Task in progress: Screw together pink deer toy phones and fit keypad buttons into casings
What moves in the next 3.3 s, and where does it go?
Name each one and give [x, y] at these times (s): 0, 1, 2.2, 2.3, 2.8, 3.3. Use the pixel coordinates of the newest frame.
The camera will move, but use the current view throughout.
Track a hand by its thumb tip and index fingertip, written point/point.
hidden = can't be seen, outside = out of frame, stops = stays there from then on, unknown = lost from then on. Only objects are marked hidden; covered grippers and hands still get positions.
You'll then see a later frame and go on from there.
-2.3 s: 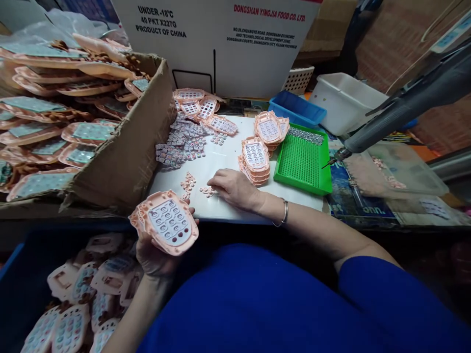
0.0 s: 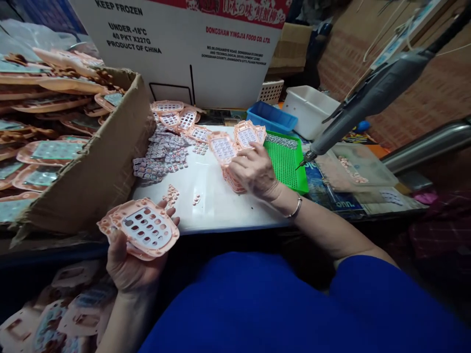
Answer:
pink phone casing with fitted buttons: [223, 149] [246, 137] stops
stack of empty pink phone casings: [143, 228] [152, 227] [154, 219] [154, 219] [159, 219] [158, 219]
small lilac keypad button strip: hidden hidden hidden hidden [182, 166] [188, 179]
left hand: [119, 230]/[140, 201] [127, 227]/[150, 202] [134, 223]/[160, 194] [130, 222]/[159, 195] [130, 226]/[157, 193] [127, 222]/[156, 191]
right hand: [231, 163]/[230, 169] [216, 174]/[215, 177] [186, 227]/[171, 226] [188, 232]/[176, 228] [186, 169]/[185, 174] [192, 178]/[193, 177]

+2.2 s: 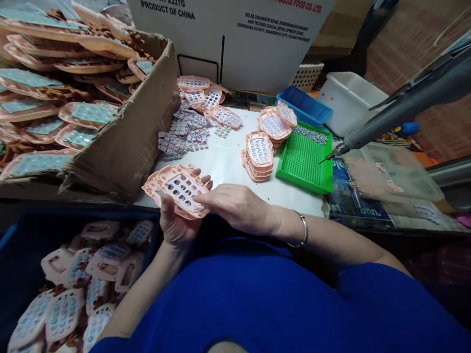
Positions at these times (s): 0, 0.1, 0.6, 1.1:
small lilac keypad button strip: hidden hidden [204, 146] [208, 160]
right hand: [207, 204]/[192, 201] [208, 209]/[196, 205] [208, 149]/[205, 154] [212, 160]/[213, 159]

